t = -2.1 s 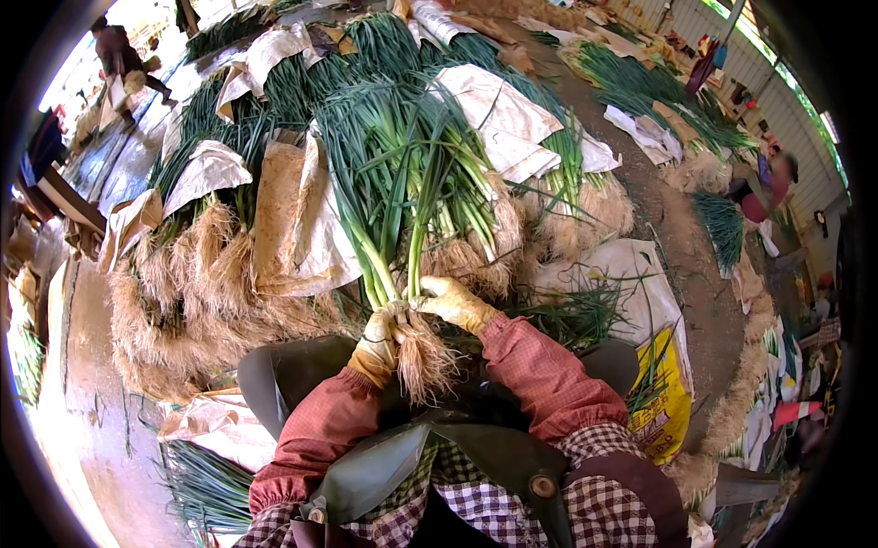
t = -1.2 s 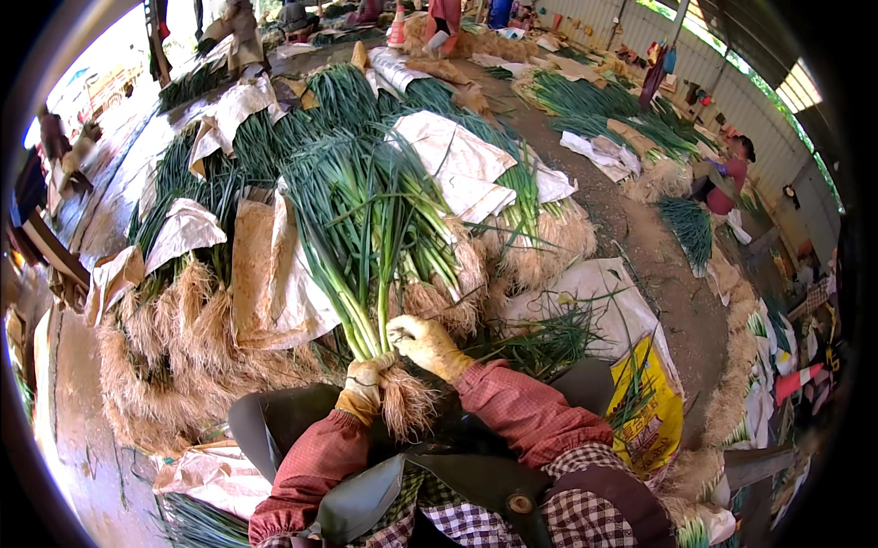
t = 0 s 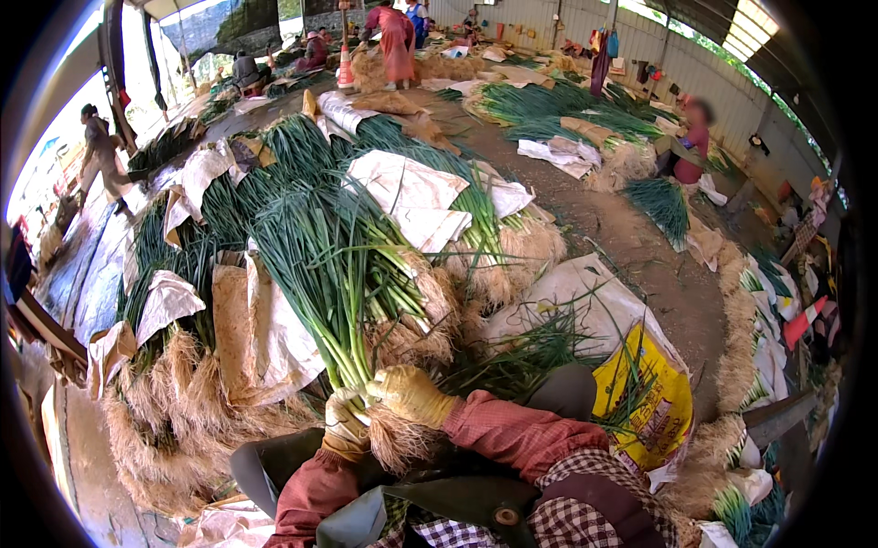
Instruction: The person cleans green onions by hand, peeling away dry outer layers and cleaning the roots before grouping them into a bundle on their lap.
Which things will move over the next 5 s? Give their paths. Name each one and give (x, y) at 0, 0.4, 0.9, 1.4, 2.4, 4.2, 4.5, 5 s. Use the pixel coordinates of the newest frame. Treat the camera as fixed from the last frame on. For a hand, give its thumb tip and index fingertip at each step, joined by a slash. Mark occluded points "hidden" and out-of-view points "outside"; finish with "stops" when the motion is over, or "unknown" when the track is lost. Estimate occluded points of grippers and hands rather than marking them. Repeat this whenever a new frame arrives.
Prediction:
bunch of green onions: (338, 315) (341, 313) (322, 321) (334, 329) (293, 346) (314, 331) (304, 349) (319, 354)
left hand: (358, 392)/(368, 379) (371, 386)/(379, 391) (367, 393)/(371, 388) (376, 396)/(382, 400) (352, 392)/(353, 386) (358, 398)/(360, 399) (351, 398)/(357, 400) (367, 407)/(374, 408)
right hand: (374, 405)/(375, 389) (408, 343)/(416, 322) (361, 372)/(358, 353) (393, 413)/(388, 413) (426, 248)/(430, 245) (365, 392)/(356, 378) (495, 298)/(489, 291) (366, 383)/(365, 382)

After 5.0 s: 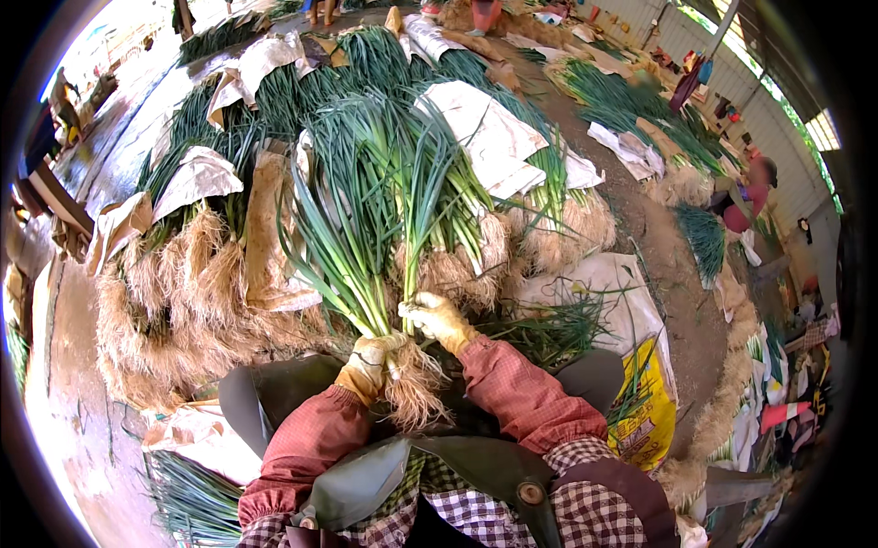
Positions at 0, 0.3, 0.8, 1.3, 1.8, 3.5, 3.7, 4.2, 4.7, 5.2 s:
bunch of green onions: (364, 267) (370, 272) (376, 273) (354, 273) (366, 272) (321, 253) (348, 258) (361, 261) (365, 270) (376, 271)
left hand: (400, 336)/(405, 339) (412, 339)/(412, 347) (419, 335)/(421, 335) (394, 324)/(394, 334) (409, 333)/(403, 328) (361, 298)/(372, 286) (388, 310)/(393, 302) (400, 315)/(407, 321) (407, 329)/(409, 331) (413, 322)/(421, 321)
right hand: (403, 310)/(401, 309) (409, 316)/(414, 313) (422, 312)/(422, 302) (424, 346)/(413, 352) (406, 322)/(404, 307) (537, 256)/(562, 250) (495, 238)/(508, 222) (411, 338)/(416, 326) (420, 265)/(424, 269) (458, 280)/(454, 284)

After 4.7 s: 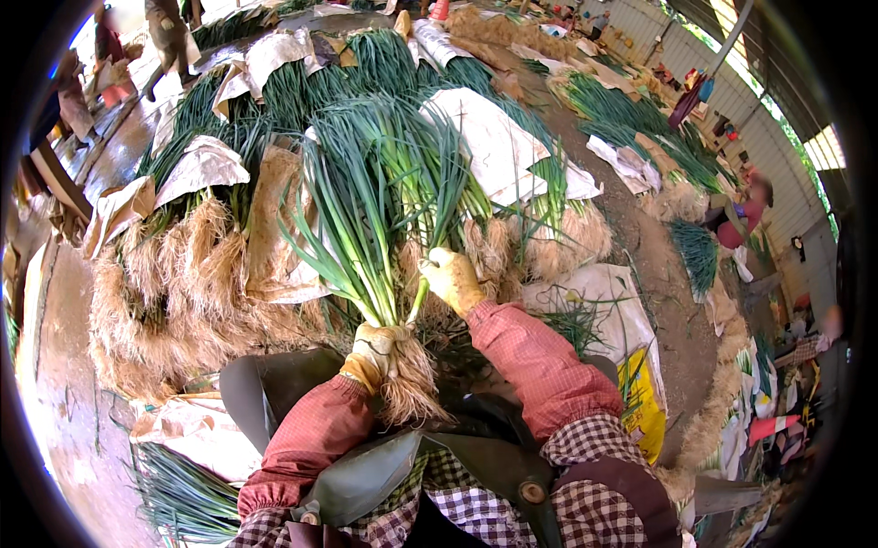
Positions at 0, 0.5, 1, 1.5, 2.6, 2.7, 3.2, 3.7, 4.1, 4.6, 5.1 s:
bunch of green onions: (365, 267) (377, 269) (366, 253) (348, 261) (359, 275) (356, 279) (374, 280) (371, 270) (370, 267) (378, 278) (342, 250)
left hand: (405, 328)/(406, 330) (411, 321)/(419, 321) (401, 318)/(409, 308) (400, 323)/(402, 315) (405, 332)/(407, 332) (404, 333)/(407, 334) (412, 335)/(416, 338) (414, 334)/(428, 334) (410, 330)/(425, 332) (417, 336)/(423, 340) (387, 319)/(392, 301)
right hand: (419, 265)/(423, 269) (456, 281)/(452, 285) (551, 250)/(541, 249) (477, 228)/(493, 219) (439, 284)/(422, 285) (430, 288)/(413, 292) (429, 350)/(428, 349) (438, 245)/(413, 247) (408, 297)/(400, 306) (442, 313)/(437, 318) (499, 284)/(500, 278)

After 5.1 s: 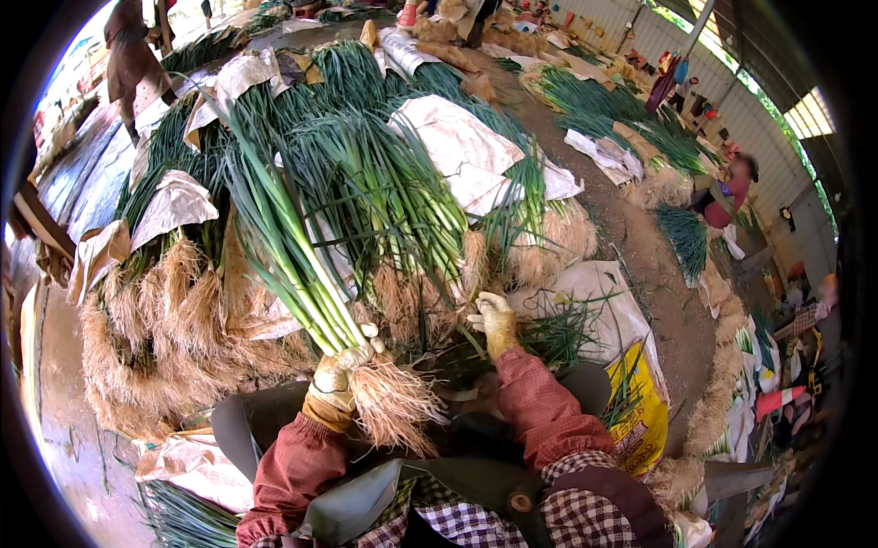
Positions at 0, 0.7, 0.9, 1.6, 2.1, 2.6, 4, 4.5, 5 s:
bunch of green onions: (313, 285) (322, 294) (338, 297) (340, 301) (342, 296) (340, 293) (340, 300) (325, 333) (290, 336)
left hand: (365, 352)/(369, 333) (379, 342)/(390, 335) (385, 354)/(394, 352) (387, 360)/(394, 355) (382, 352)/(385, 353) (382, 340)/(395, 336) (388, 362)/(396, 359) (368, 418)/(384, 398) (323, 401)/(337, 389)
right hand: (482, 298)/(483, 291) (422, 293)/(430, 285) (385, 335)/(388, 330) (507, 250)/(500, 252) (405, 352)/(405, 339) (484, 338)/(478, 324) (394, 324)/(391, 326) (391, 232)/(384, 238) (503, 225)/(497, 237)

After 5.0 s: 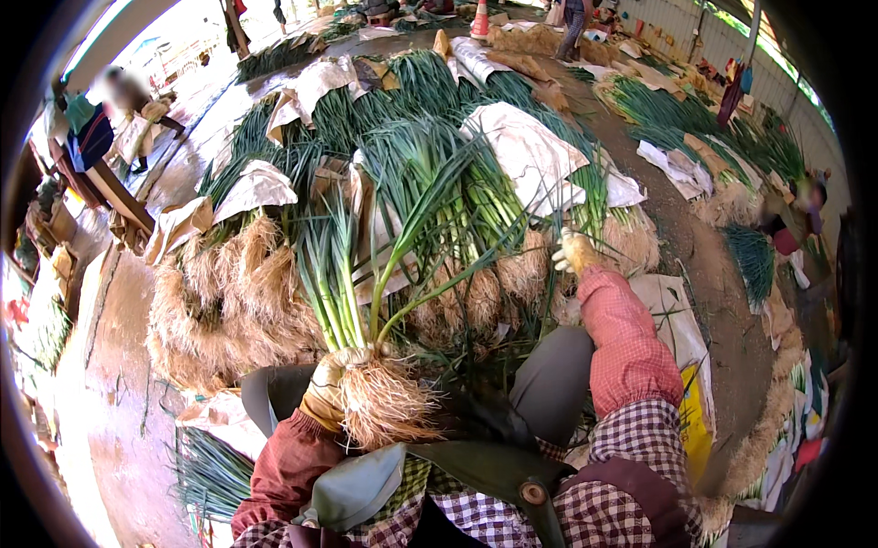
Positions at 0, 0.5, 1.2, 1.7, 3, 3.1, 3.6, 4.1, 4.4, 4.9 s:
bunch of green onions: (350, 295) (324, 276) (479, 224) (520, 218) (436, 239) (428, 236) (461, 250) (472, 262) (460, 262) (65, 285)
left hand: (368, 356)/(383, 348) (323, 341)/(341, 322) (430, 324)/(451, 304) (456, 291)/(475, 271) (409, 318)/(412, 298) (404, 317)/(406, 296) (423, 364)/(430, 335) (430, 353)/(432, 344) (302, 309)/(301, 293) unknown
right hand: (569, 225)/(565, 238) (623, 284)/(624, 277) (488, 214)/(446, 202) (514, 195)/(492, 181) (433, 310)/(426, 306) (447, 364)/(441, 364) (447, 277)/(435, 266) (469, 258)/(454, 252) (568, 222)/(562, 214) (613, 238)/(610, 241)

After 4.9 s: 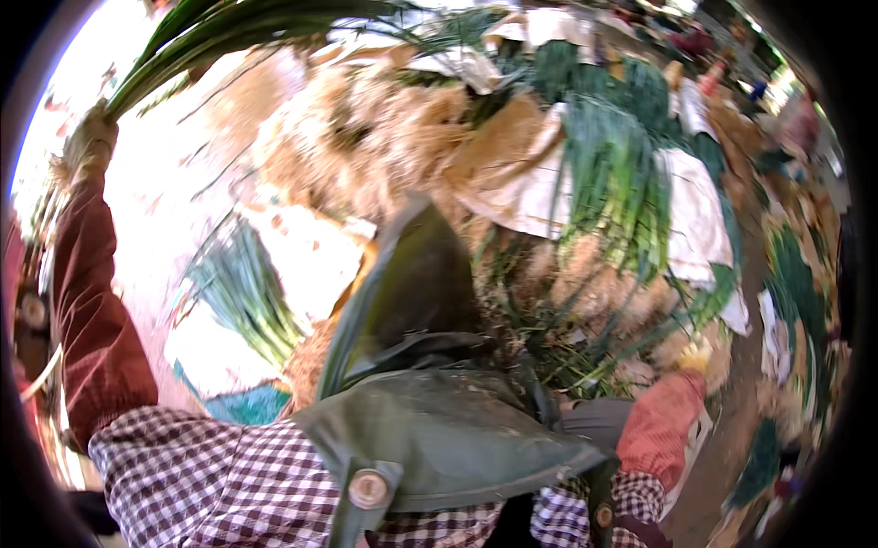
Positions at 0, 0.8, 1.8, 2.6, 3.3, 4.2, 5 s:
bunch of green onions: (199, 34) (252, 321) (243, 260) stops
single green onion: hidden hidden (598, 206) (573, 204) (579, 194) (589, 226) (597, 258)
left hand: (98, 126)/(94, 114) (299, 351)/(303, 353) (537, 244)/(543, 227) (540, 273)/(546, 270) (538, 282)/(553, 292) (533, 277)/(548, 296) (536, 318)/(536, 314)
right hand: (697, 330)/(694, 330) (673, 299)/(669, 295) (622, 294)/(631, 271) (546, 252)/(547, 247) (561, 226)/(545, 228) (572, 232)/(540, 224) (559, 304)/(554, 302)

